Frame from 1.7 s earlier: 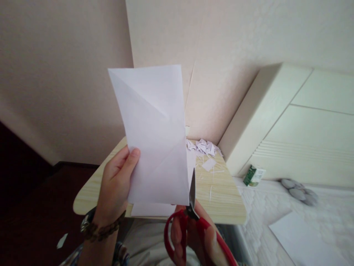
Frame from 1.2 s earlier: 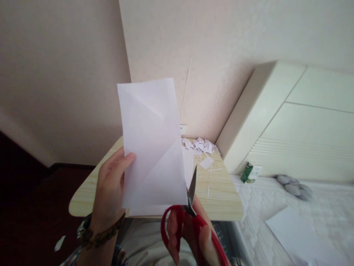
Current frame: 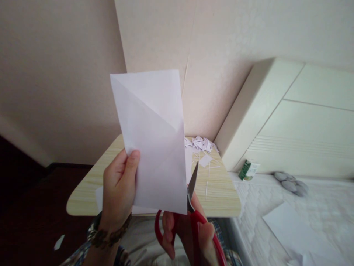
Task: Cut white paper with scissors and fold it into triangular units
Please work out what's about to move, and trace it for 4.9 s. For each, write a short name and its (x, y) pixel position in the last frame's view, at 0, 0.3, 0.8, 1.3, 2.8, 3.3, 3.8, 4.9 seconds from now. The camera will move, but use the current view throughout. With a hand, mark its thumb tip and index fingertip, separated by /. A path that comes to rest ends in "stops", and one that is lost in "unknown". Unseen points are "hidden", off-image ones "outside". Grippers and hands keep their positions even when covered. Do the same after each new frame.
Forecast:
red-handled scissors: (190, 208) (190, 208) (191, 210) hidden (188, 224) (209, 168) (204, 162) (208, 172)
creased white paper: (155, 140) (157, 143) (155, 142) (153, 143) (137, 134) (154, 178) (155, 146) (132, 113)
left hand: (138, 150)/(145, 156) (141, 151)/(147, 158) (140, 151)/(145, 163) (142, 151)/(145, 161) (126, 146)/(130, 152) (154, 155)/(156, 150) (111, 134)/(138, 136) (147, 145)/(144, 141)
right hand: (211, 223)/(167, 195) (211, 223)/(172, 187) (209, 235)/(178, 187) unknown

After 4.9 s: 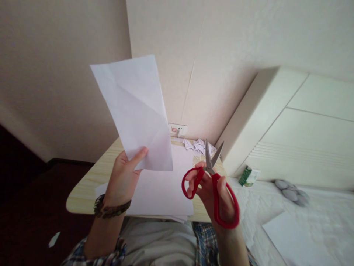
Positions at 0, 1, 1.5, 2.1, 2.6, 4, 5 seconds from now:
red-handled scissors: (211, 177) (183, 200) (190, 197) (188, 197) (190, 199) (184, 209) (213, 192)
creased white paper: (138, 115) (140, 116) (145, 117) (131, 103) (137, 107) (135, 117) (51, 108)
left hand: (151, 146)/(148, 143) (154, 147)/(149, 143) (157, 152)/(150, 162) (151, 149)/(146, 145) (154, 150)/(148, 148) (143, 146)/(138, 143) (118, 142)/(103, 141)
right hand: (224, 172)/(199, 168) (198, 207)/(167, 200) (212, 206)/(169, 192) (217, 211)/(171, 196) (219, 213)/(171, 196) (211, 219)/(165, 213) unknown

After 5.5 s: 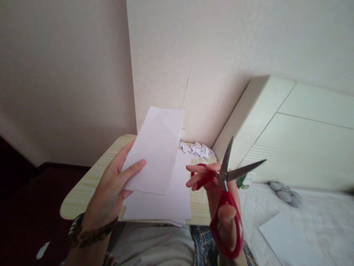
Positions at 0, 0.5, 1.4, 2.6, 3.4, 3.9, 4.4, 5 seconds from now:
red-handled scissors: (223, 185) (207, 176) (214, 199) (198, 217) (188, 228) (189, 221) stops
creased white paper: (157, 151) (159, 173) (133, 154) (136, 157) (132, 155) (139, 162) (151, 171) (141, 170)
left hand: (152, 165)/(143, 141) (128, 151)/(137, 140) (124, 148)/(125, 136) (129, 147)/(127, 136) (123, 146)/(124, 138) (130, 147)/(132, 140) (145, 153)/(143, 145) (131, 158)/(129, 154)
right hand: (235, 212)/(210, 169) (213, 181)/(197, 166) (234, 213)/(201, 197) (218, 224)/(182, 225) (209, 247)/(173, 241) (215, 242)/(173, 231) unknown

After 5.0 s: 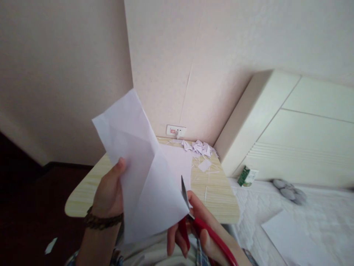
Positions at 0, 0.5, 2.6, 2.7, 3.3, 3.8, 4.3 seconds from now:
red-handled scissors: (191, 218) (190, 218) hidden (213, 217) (202, 226) (198, 225) (193, 218)
creased white paper: (142, 168) (139, 161) (137, 156) (134, 155) (132, 155) (134, 155) (150, 165)
left hand: (132, 157)/(130, 153) (137, 156)/(132, 152) (132, 149)/(131, 137) (132, 149)/(132, 138) (130, 150)/(125, 138) (134, 153)/(130, 142) (149, 160)/(145, 153)

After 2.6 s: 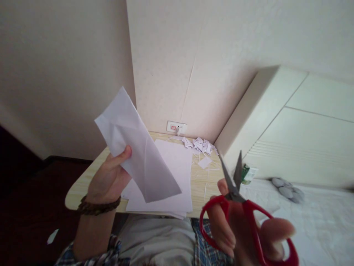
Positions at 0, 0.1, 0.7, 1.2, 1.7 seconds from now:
red-handled scissors: hidden (213, 212) (203, 219) (198, 218) (193, 212)
creased white paper: (137, 150) (134, 149) (132, 149) (134, 148) (150, 159)
left hand: (132, 143)/(131, 131) (132, 143)/(132, 132) (130, 144)/(125, 131) (134, 146)/(130, 135) (149, 153)/(145, 147)

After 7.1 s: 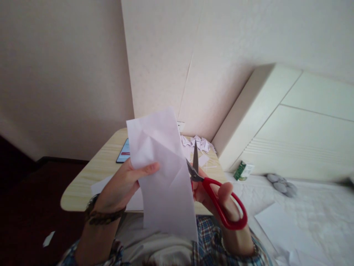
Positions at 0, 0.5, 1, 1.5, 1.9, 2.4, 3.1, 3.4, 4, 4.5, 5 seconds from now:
red-handled scissors: (202, 183) (200, 174) (304, 146) (183, 168) (186, 171) (186, 171) (186, 171) (186, 171) hidden hidden hidden
creased white paper: (163, 174) (159, 171) (156, 169) (153, 165) (156, 161) (177, 166) (185, 166) (188, 149) (173, 168) (174, 166) (182, 176)
white paper half-sheet: hidden hidden hidden hidden (125, 137) (145, 150) stops
left hand: (165, 164)/(160, 157) (163, 162)/(160, 156) (159, 160)/(153, 151) (159, 159)/(153, 150) (158, 158)/(150, 148) (162, 160)/(156, 155) (150, 152)/(141, 142) (185, 170)/(182, 148) (166, 156)/(170, 153) (162, 161)/(160, 160) (169, 166)/(163, 169)
right hand: (227, 179)/(178, 171) (226, 172)/(177, 164) outside/(261, 129) (178, 165)/(181, 159) (184, 151)/(176, 154) (198, 152)/(201, 160) (203, 160)/(203, 166) (193, 158)/(190, 159) (197, 164)/(197, 157) (192, 163)/(190, 162) (201, 162)/(200, 147)

